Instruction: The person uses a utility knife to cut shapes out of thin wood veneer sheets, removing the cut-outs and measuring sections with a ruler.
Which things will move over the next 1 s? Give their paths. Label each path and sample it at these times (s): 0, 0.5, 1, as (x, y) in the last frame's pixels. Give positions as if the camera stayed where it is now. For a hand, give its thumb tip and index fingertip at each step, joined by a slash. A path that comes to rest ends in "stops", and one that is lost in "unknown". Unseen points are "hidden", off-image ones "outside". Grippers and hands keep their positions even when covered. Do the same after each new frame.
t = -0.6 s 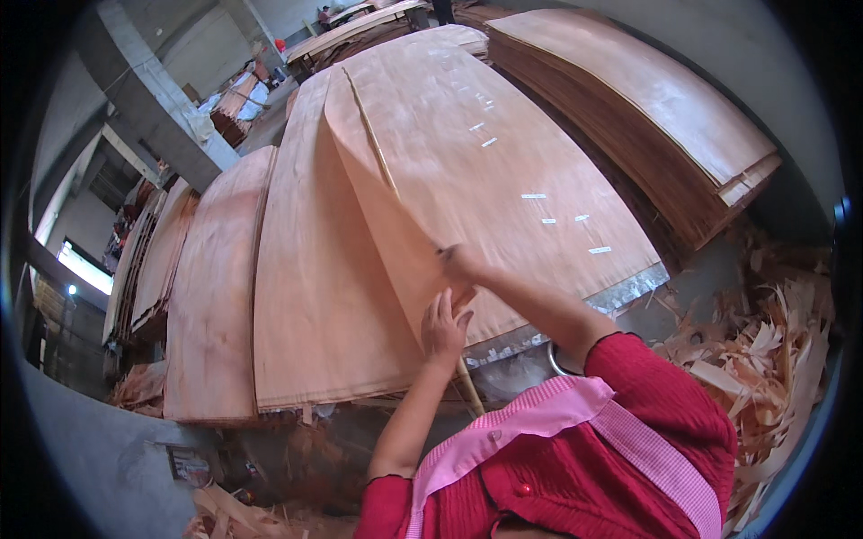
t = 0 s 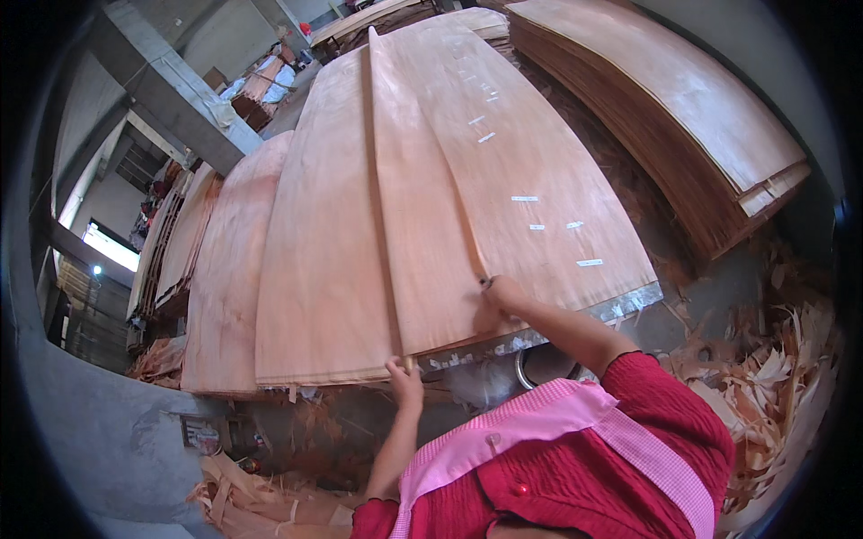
black utility knife: (484, 282) (499, 251) (510, 264)
left hand: (421, 362)/(403, 356) (410, 352)/(395, 334) (478, 417)/(479, 409)
right hand: (490, 289)/(495, 292) (505, 265)/(500, 238) (545, 415)/(540, 407)

